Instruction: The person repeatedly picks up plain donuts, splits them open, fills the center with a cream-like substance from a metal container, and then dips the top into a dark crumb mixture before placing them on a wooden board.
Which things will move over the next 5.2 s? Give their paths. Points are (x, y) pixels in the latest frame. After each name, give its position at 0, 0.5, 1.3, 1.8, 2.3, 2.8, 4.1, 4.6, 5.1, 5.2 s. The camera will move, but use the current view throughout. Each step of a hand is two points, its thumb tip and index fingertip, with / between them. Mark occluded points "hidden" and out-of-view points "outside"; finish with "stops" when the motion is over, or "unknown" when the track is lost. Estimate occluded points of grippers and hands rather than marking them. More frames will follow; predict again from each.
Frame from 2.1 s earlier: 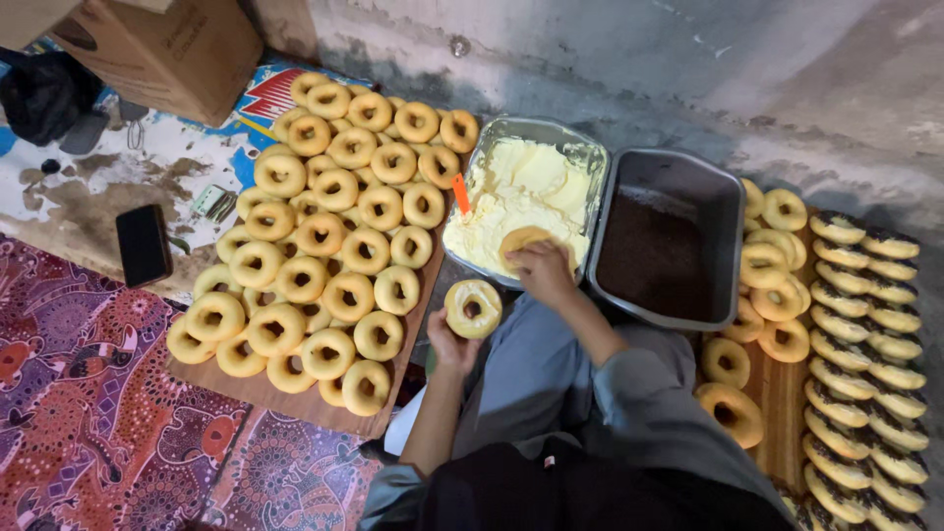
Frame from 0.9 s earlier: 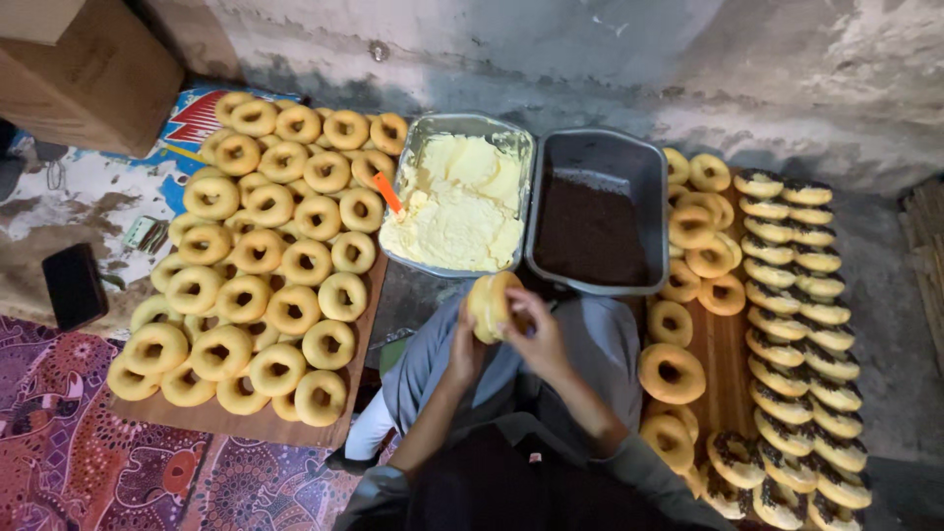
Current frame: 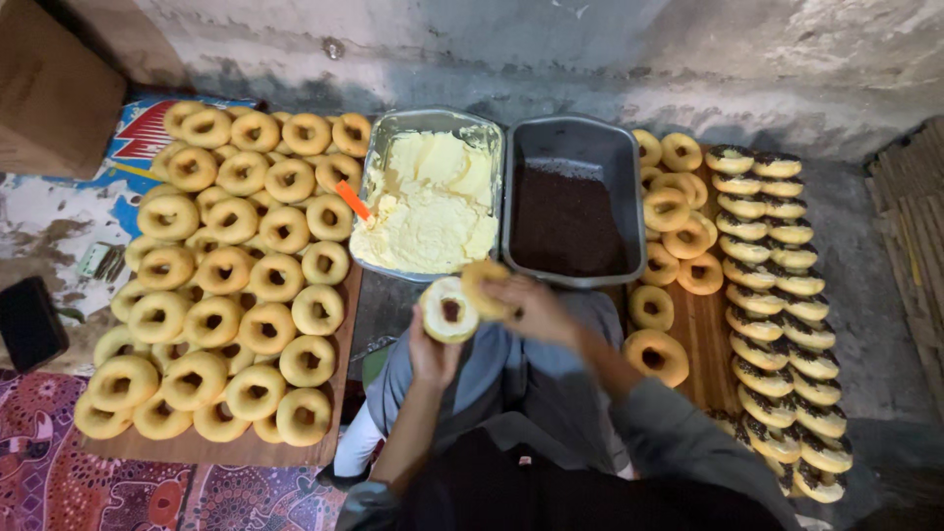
ring donut: (487, 288) (557, 239) (760, 387) (728, 403) stops
ring donut: (448, 310) (475, 331) (466, 328) (474, 331) (541, 348) (553, 245) (719, 370) stops
left hand: (413, 305)/(443, 290) (440, 320)/(471, 310) (439, 314)/(468, 306) (448, 315)/(480, 310) (512, 319)/(538, 330) (481, 312)/(507, 315) (489, 307)/(513, 307) stops
right hand: (503, 319)/(484, 289) (548, 242)/(547, 230) (792, 405)/(799, 387) (759, 418)/(775, 414) (570, 330)/(549, 324) (547, 247)/(546, 235) (764, 386)/(780, 383) (711, 403)/(778, 397) (700, 374)/(761, 364) (703, 373)/(767, 364)

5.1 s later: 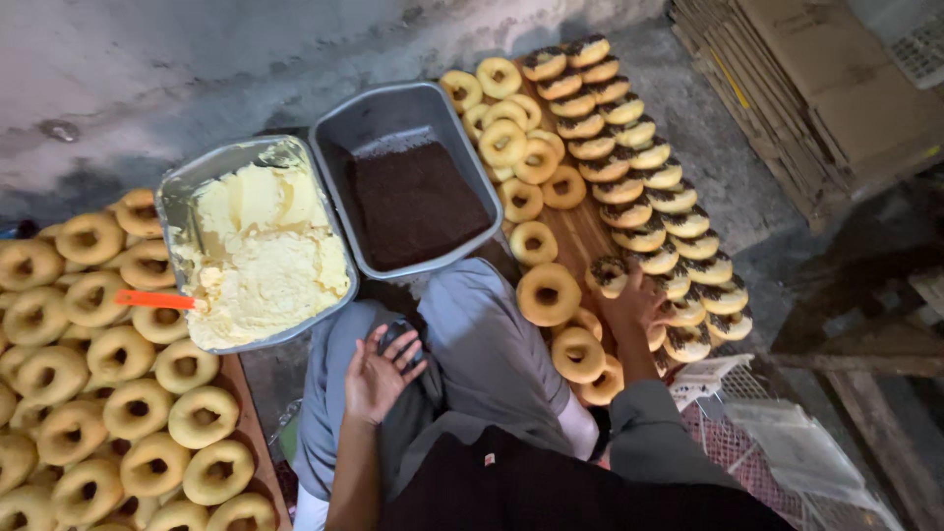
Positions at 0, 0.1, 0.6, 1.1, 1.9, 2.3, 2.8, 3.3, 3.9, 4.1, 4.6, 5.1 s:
ring donut: (535, 161) (535, 161) (534, 162) (534, 184) (365, 375) (348, 380) (347, 375) (348, 379) (353, 376) (358, 373) (349, 364) (272, 331)
ring donut: (562, 187) (562, 187) (562, 187) (502, 263) (407, 384) (390, 388) (391, 385) (391, 390) (396, 385) (401, 381) (388, 374) (322, 359)
gray tub of chocolate sprinkles: (406, 180) (406, 180) (406, 180) (406, 180) (406, 180) (400, 170) (406, 147) (412, 154) (404, 179) stops
left hand: (358, 340)/(384, 327) (357, 340)/(384, 327) (356, 336)/(383, 323) (355, 329)/(381, 317) (302, 403)/(351, 357) (282, 411)/(336, 359) (282, 401)/(335, 353) (280, 402)/(332, 354) (285, 403)/(339, 355) (289, 400)/(342, 355) (288, 393)/(324, 357) (224, 396)/(254, 360)
right hand: (589, 294)/(634, 259) (591, 292)/(638, 256) (535, 192)/(540, 156) (526, 211)/(537, 179) (384, 342)/(387, 317) (406, 229)/(399, 236) (392, 239)/(388, 230) (394, 243)/(391, 236) (399, 250)/(399, 250) (405, 253)/(407, 252) (394, 277)/(394, 268) (271, 361)/(242, 351)

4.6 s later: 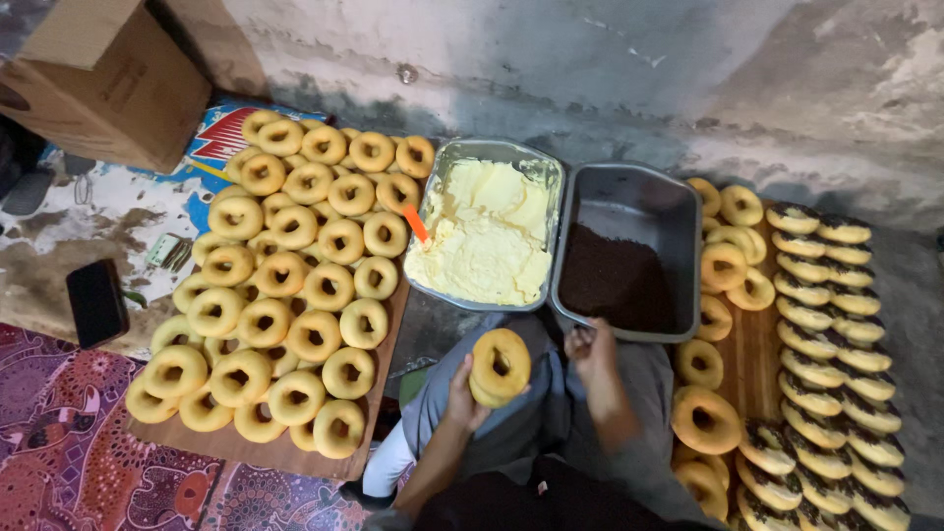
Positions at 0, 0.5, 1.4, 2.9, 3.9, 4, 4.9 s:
ring donut: (500, 361) (461, 296) (484, 276) (606, 285) (770, 395) (783, 394) (780, 410)
ring donut: (493, 388) (447, 338) (455, 331) (524, 362) (533, 358) (538, 358) (605, 335)
left hand: (465, 353)/(500, 344) (415, 323)/(447, 311) (424, 327)/(451, 310) (495, 347)/(525, 344) (500, 342)/(530, 344) (502, 339)/(534, 347) (534, 345)/(552, 350)
right hand: (587, 318)/(587, 311) (469, 321)/(458, 300) (477, 306)/(472, 286) (603, 298)/(604, 277) (793, 415)/(801, 396) (802, 415)/(809, 402) (633, 324)/(620, 312)

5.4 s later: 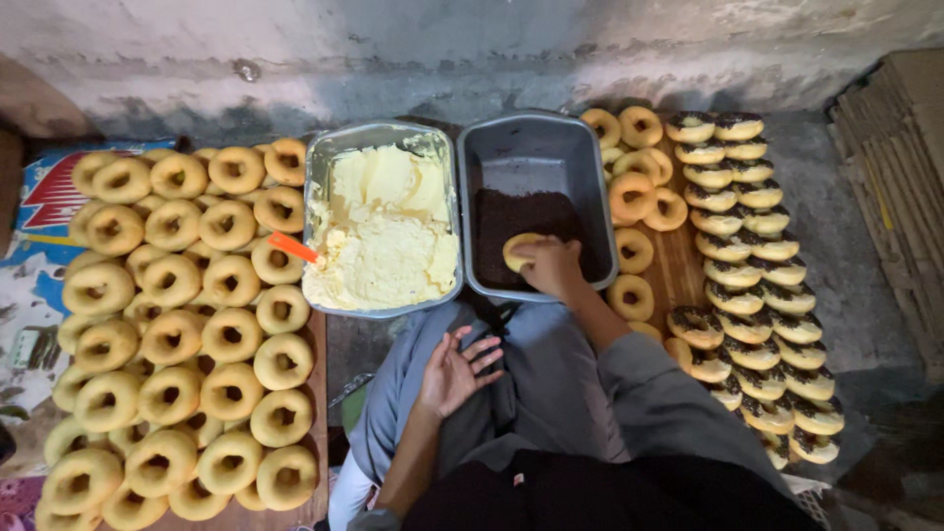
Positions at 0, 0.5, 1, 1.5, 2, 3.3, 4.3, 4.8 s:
ring donut: (695, 326) (692, 309) (690, 295) hidden hidden hidden (684, 295) (684, 295)
ring donut: (525, 252) (688, 292) stops
ring donut: (631, 196) (631, 196) (631, 196) (631, 196) (631, 196) (640, 218) (384, 347) (352, 339)
ring donut: (664, 208) (664, 208) (664, 208) (664, 208) (664, 208) (631, 240) (387, 374) (362, 362)
left hand: (444, 334)/(469, 328) (444, 327)/(470, 319) (449, 323)/(474, 317) (448, 323)/(474, 316) (448, 320)/(475, 316) (444, 320)/(472, 312) (352, 369)/(357, 350) (322, 362)/(346, 334)
right hand: (530, 253)/(524, 242) (718, 302)/(714, 288) (711, 300)/(721, 297) (674, 299)/(722, 271) (680, 303)/(728, 285) (606, 260)/(625, 234) (391, 360)/(384, 330) (376, 362)/(351, 347)

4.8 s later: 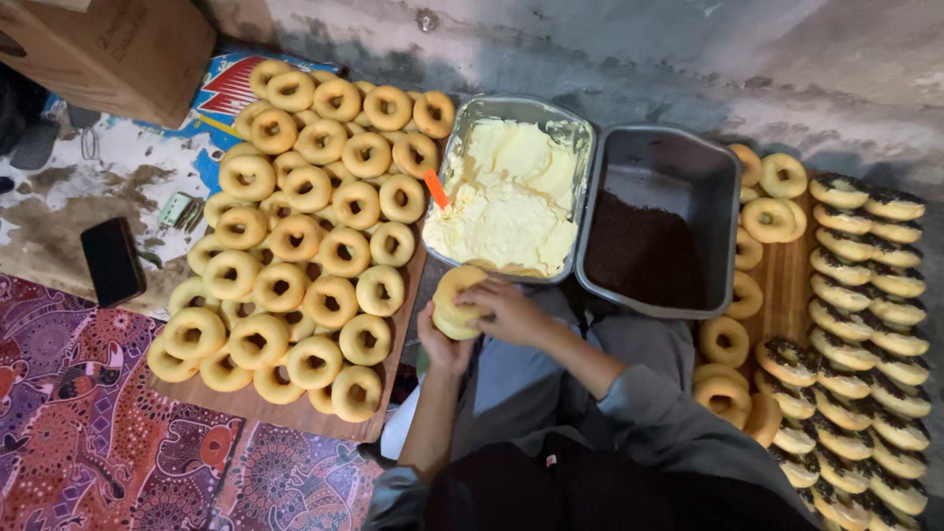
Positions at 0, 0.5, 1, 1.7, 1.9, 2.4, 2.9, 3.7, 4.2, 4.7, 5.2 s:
ring donut: (463, 294) (467, 296) (475, 304) (524, 310) (550, 320) (590, 300) (642, 247) (743, 318) (804, 336) stops
ring donut: (454, 319) (458, 318) (460, 317) (494, 311) (523, 316) (531, 319) (538, 329) (541, 332) (558, 332) (581, 356) (626, 267)
left hand: (429, 305)/(456, 288) (433, 299)/(460, 285) (436, 299)/(467, 288) (473, 306)/(497, 291) (515, 335)/(516, 328) (498, 315)/(526, 304) (504, 319)/(529, 312) (508, 318)/(536, 317) (523, 318)/(554, 319) (575, 319)/(597, 342) (567, 295)/(598, 318)
right hand: (480, 321)/(465, 300) (482, 327)/(469, 307) (490, 335)/(480, 311) (534, 349)/(533, 315) (572, 310)/(554, 308) (568, 324)/(583, 289) (626, 258)/(634, 232) (771, 339)/(759, 322) (814, 349)/(835, 346) (606, 336)/(583, 333) (624, 268)/(623, 257)

